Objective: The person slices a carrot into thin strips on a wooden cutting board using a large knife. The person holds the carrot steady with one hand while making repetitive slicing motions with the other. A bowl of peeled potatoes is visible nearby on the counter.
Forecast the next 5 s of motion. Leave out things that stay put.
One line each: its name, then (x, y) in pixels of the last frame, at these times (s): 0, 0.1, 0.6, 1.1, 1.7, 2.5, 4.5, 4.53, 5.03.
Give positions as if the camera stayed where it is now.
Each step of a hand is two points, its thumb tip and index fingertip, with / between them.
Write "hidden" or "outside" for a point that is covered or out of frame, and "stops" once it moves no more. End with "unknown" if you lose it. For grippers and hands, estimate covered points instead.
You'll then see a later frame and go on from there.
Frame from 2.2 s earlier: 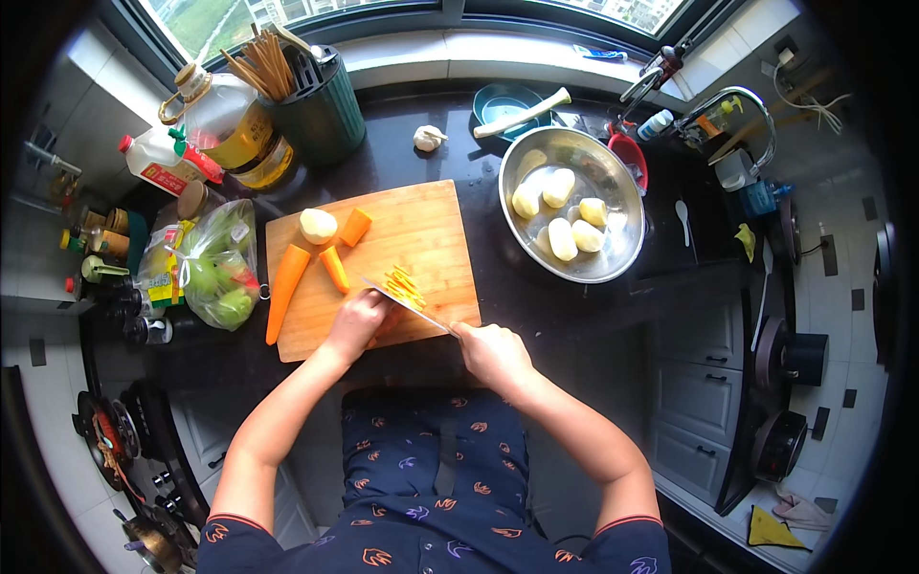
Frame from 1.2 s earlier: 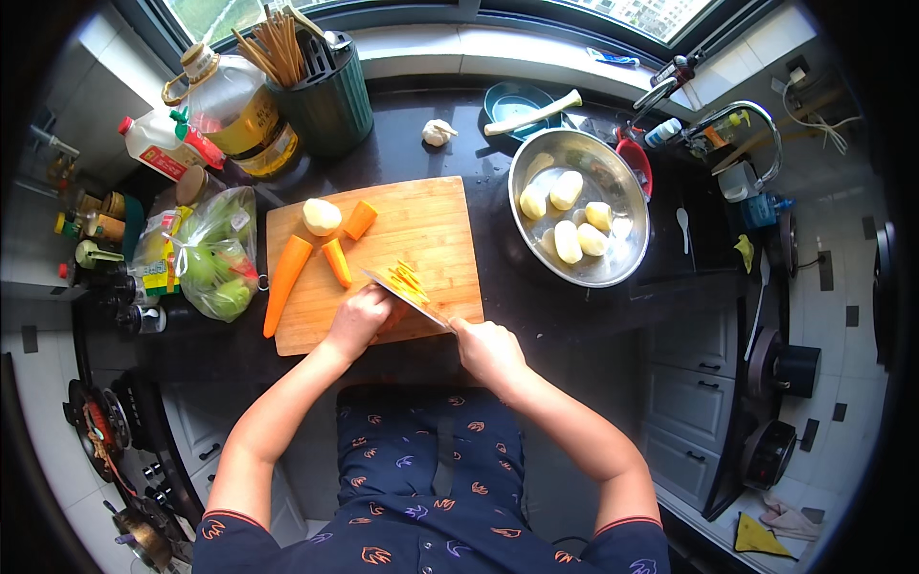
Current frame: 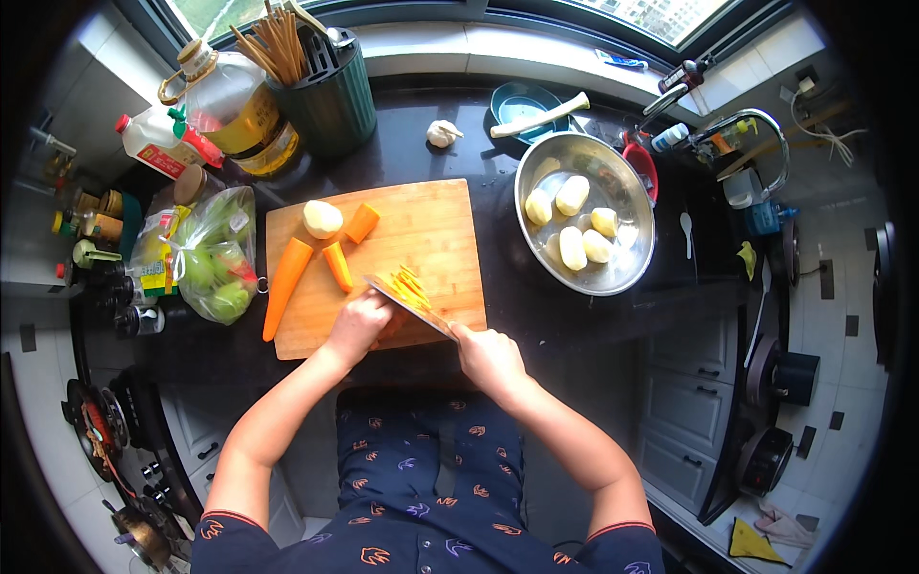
right hand: (462, 343)/(456, 330) (462, 343)/(456, 329) (467, 346)/(462, 333) (477, 350)/(473, 347) (461, 340)/(458, 336) stops

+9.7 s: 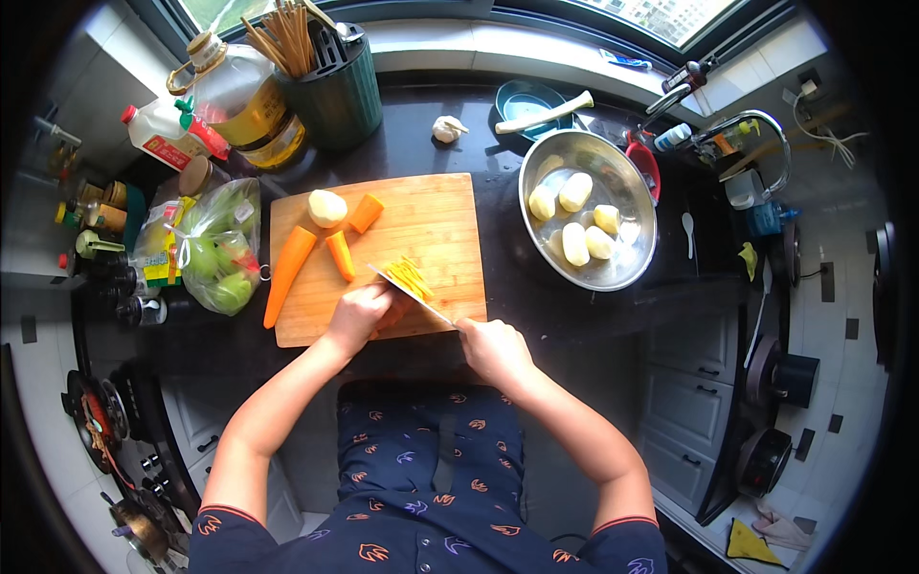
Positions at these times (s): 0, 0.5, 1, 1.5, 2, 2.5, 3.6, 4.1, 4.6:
large kitchen knife: (416, 297) (414, 298) (406, 295) (406, 296) (398, 287) stops
right hand: (465, 336)/(463, 330) (463, 337)/(463, 333) (451, 326)/(451, 326) (455, 331)/(455, 330) (448, 322)/(446, 322) (446, 324)/(446, 324) (453, 327)/(455, 330) (445, 326)/(448, 327) (447, 325)/(449, 326)

